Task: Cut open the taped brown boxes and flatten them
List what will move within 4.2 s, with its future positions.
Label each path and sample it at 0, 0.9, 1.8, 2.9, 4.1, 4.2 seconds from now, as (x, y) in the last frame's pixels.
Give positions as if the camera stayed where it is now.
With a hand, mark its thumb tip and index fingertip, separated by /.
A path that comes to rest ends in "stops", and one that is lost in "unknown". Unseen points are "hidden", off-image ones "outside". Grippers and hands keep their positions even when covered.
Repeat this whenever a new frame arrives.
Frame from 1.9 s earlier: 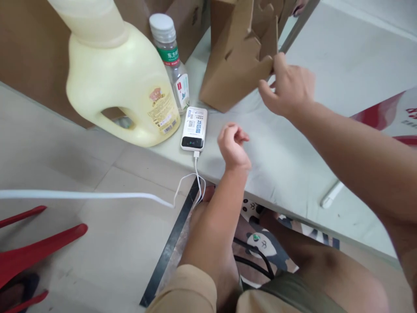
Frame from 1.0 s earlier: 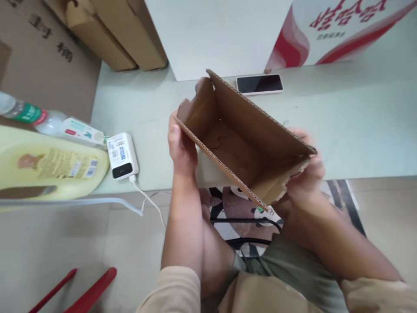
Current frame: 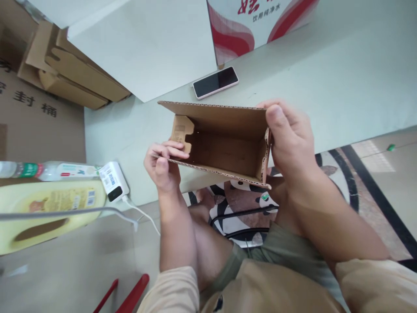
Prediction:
brown cardboard box: (220, 143) (216, 153) (183, 123) (211, 119) (203, 123) (204, 123)
left hand: (160, 156)/(169, 161) (171, 144)/(164, 138) (142, 143)/(149, 135) unknown
right hand: (268, 104)/(253, 121) (276, 138)/(244, 143) (241, 142)/(223, 125) (234, 156)/(225, 132) (232, 161)/(218, 143) (239, 159)/(224, 145)

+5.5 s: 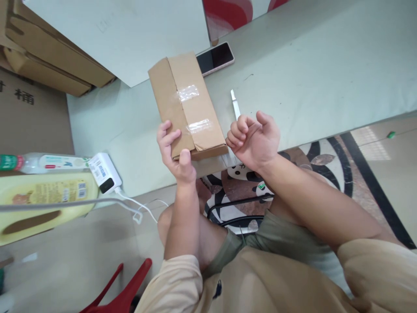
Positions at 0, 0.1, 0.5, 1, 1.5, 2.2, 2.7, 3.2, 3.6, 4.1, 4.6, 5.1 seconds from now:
brown cardboard box: (187, 107) (188, 107) (188, 109) (192, 110) (195, 120) (186, 111) (181, 110) (178, 113) (181, 110) stops
white utility knife: (236, 107) (236, 107) (236, 107) (249, 115) (263, 117) (241, 104) (241, 114) (210, 139) (177, 166) (172, 176) (168, 179) (164, 183)
left hand: (187, 153)/(180, 135) (187, 153)/(181, 135) (186, 155)/(179, 135) (191, 153)/(176, 134) (188, 155)/(171, 130) (201, 155)/(189, 133) (203, 156)/(194, 133) (207, 154)/(195, 134) (208, 158)/(196, 132) (207, 161)/(195, 134) (205, 158)/(195, 133) (200, 159)/(189, 136)
right hand: (267, 94)/(248, 134) (257, 98)/(246, 133) (232, 136)/(229, 133) (249, 142)/(247, 128) (260, 134)/(257, 128) (256, 112)/(257, 107) (260, 121)/(257, 120) unknown

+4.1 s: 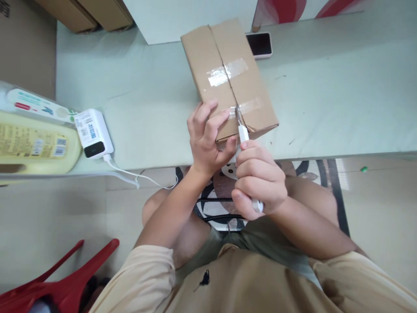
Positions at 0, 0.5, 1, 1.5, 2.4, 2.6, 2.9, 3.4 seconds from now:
brown cardboard box: (228, 83) (230, 82) (228, 79) (217, 77) (219, 82) (215, 75) (218, 90) (218, 91)
white utility knife: (245, 142) (249, 140) (263, 140) (350, 117) (288, 88) stops
left hand: (236, 145)/(228, 114) (233, 143)/(228, 113) (227, 142)/(221, 115) (203, 142)/(197, 113) (184, 124)/(175, 116) (185, 128)/(171, 120) (172, 126)/(162, 121) (177, 128)/(175, 121)
right hand: (234, 191)/(240, 198) (235, 185)/(242, 192) (243, 194)/(245, 198) outside/(373, 148) (255, 131)/(256, 107) (252, 129)/(254, 108) (242, 133)/(243, 126) (233, 137)/(249, 121)

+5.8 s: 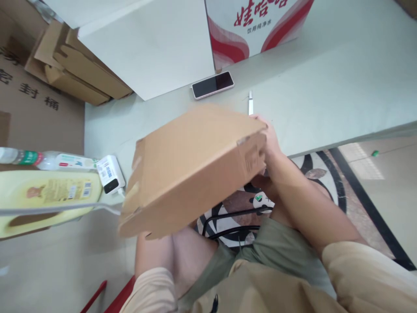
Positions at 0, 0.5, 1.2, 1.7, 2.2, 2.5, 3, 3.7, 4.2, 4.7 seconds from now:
brown cardboard box: (195, 170) (201, 208) (200, 120) (213, 130) (205, 126) (204, 125) (205, 124) (207, 126) (352, 118) outside
right hand: (243, 121)/(243, 128) (231, 136)/(229, 135) (247, 114)/(235, 120) (241, 132)/(239, 127) (242, 133)/(240, 126) (241, 130)/(237, 122) (241, 127)/(239, 132) (247, 136)/(246, 138) (376, 147)/(392, 145) unknown

